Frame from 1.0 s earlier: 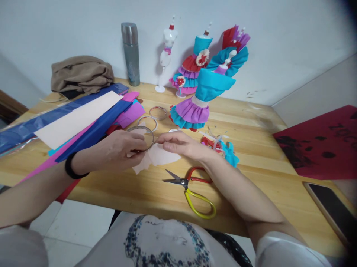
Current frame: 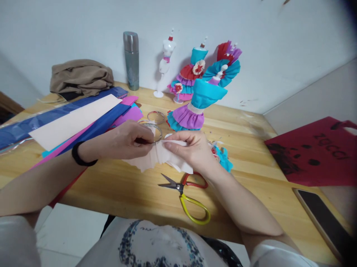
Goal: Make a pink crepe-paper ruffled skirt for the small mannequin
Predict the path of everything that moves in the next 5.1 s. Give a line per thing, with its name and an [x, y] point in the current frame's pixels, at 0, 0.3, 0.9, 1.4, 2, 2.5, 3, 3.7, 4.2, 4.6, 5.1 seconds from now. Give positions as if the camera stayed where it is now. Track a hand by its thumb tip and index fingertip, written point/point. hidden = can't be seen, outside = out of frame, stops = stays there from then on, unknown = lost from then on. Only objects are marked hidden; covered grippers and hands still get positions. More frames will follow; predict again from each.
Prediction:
thin metal ring: [150, 134] [150, 134] [151, 136] [153, 138] [154, 137] [154, 137] [154, 134] [149, 129] [153, 129] [154, 131] [157, 137]
left hand: [147, 144]/[135, 146] [147, 144]/[137, 145] [150, 146]/[137, 146] [151, 149]/[139, 148] [154, 148]/[141, 153] [155, 150]/[159, 146] [156, 142]/[145, 151] [155, 139]/[142, 149] [158, 140]/[145, 150] [159, 143]/[145, 152] [158, 149]/[149, 154]
right hand: [163, 144]/[163, 144] [162, 144]/[164, 142] [163, 145]/[163, 147] [164, 144]/[166, 148] [162, 147]/[165, 143] [161, 146]/[167, 146] [161, 146]/[160, 131] [162, 140]/[162, 142] [163, 140]/[166, 146] [162, 140]/[171, 146] [162, 146]/[167, 147]

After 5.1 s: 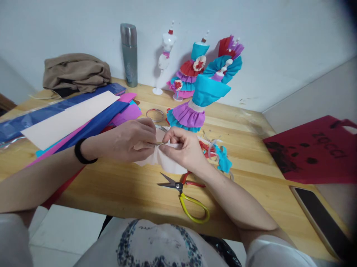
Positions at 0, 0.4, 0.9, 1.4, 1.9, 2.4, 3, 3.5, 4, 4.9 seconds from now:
thin metal ring: [156, 136] [154, 132] [148, 128] [151, 130] [153, 131] [156, 134] [156, 129] [149, 127] [149, 129] [152, 131]
left hand: [157, 148]/[148, 154] [162, 142]/[143, 150] [155, 139]/[149, 146] [157, 141]/[148, 150] [158, 143]/[149, 153] [158, 146]/[150, 155] [157, 139]/[151, 146] [155, 140]/[148, 147] [155, 139]/[148, 149] [156, 142]/[149, 152]
right hand: [161, 146]/[167, 146] [160, 144]/[162, 139] [160, 142]/[165, 142] [161, 144]/[162, 146] [161, 144]/[169, 141] [160, 144]/[163, 144] [159, 143]/[157, 129] [159, 146]/[158, 123] [161, 142]/[163, 145] [163, 140]/[167, 142]

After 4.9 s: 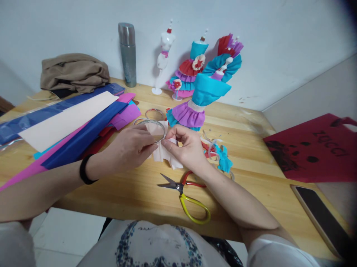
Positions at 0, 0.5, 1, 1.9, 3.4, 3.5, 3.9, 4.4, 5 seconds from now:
left hand: [155, 142]/[149, 153] [156, 150]/[141, 158] [156, 148]/[155, 150] [154, 139]/[147, 147] unknown
right hand: [163, 140]/[167, 142] [160, 145]/[160, 136] [158, 143]/[161, 144] [161, 140]/[164, 144] [160, 140]/[165, 135] [161, 139]/[165, 138] [161, 141]/[163, 144] [162, 140]/[166, 142] [158, 146]/[167, 137]

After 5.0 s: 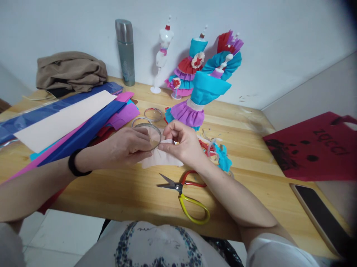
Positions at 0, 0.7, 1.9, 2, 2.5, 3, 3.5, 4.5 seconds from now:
thin metal ring: [147, 137] [144, 132] [145, 130] [143, 128] [137, 126] [139, 124] [136, 123] [135, 119]
pale pink pleated crepe paper: [158, 156] [154, 149] [155, 145] [154, 143] [151, 139] [152, 138] [152, 135] [137, 136]
left hand: [154, 148]/[136, 157] [149, 144]/[130, 150] [150, 142]/[137, 152] [148, 140]/[137, 149] [144, 135]/[130, 143] [147, 133]/[136, 142] [146, 132]/[133, 141] [139, 125]/[126, 128]
right hand: [156, 146]/[165, 137] [160, 140]/[161, 143] [159, 140]/[161, 140] [160, 140]/[160, 139] [161, 139]/[163, 142] [163, 140]/[164, 145] [168, 137]/[165, 136] [190, 197]/[183, 191]

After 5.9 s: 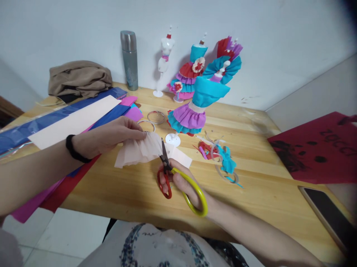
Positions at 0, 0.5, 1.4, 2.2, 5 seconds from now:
pale pink pleated crepe paper: [141, 149] [141, 149] [143, 156] [144, 157] [144, 160]
left hand: [147, 135]/[145, 144] [150, 137]/[146, 142] [155, 145]/[150, 152] [159, 146]/[150, 156] [150, 149]/[137, 151]
right hand: [173, 175]/[160, 174] [170, 172]/[161, 173] [171, 174]/[163, 179] [171, 174]/[163, 178] [170, 175]/[166, 182]

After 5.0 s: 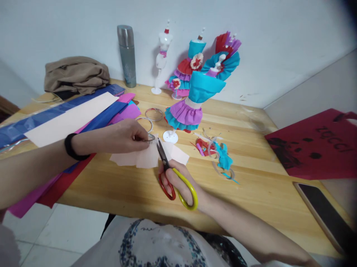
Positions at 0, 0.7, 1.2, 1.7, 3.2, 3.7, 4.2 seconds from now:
thin metal ring: [145, 136] [148, 141] [146, 139] [135, 126] hidden outside [198, 130]
pale pink pleated crepe paper: [139, 156] [142, 159] [137, 157] [123, 140] [137, 93] [147, 51] [228, 165]
scissors with red and yellow handles: [167, 167] [169, 169] [170, 168] hidden [152, 183] stops
small pale pink crepe paper piece: hidden hidden [175, 153] [175, 153] [148, 163] [137, 155] hidden
left hand: [146, 145]/[133, 147] [153, 151]/[138, 154] [149, 148]/[135, 150] [134, 129]/[121, 133] [142, 78]/[131, 86] [135, 25]/[128, 51] [199, 172]/[188, 175]

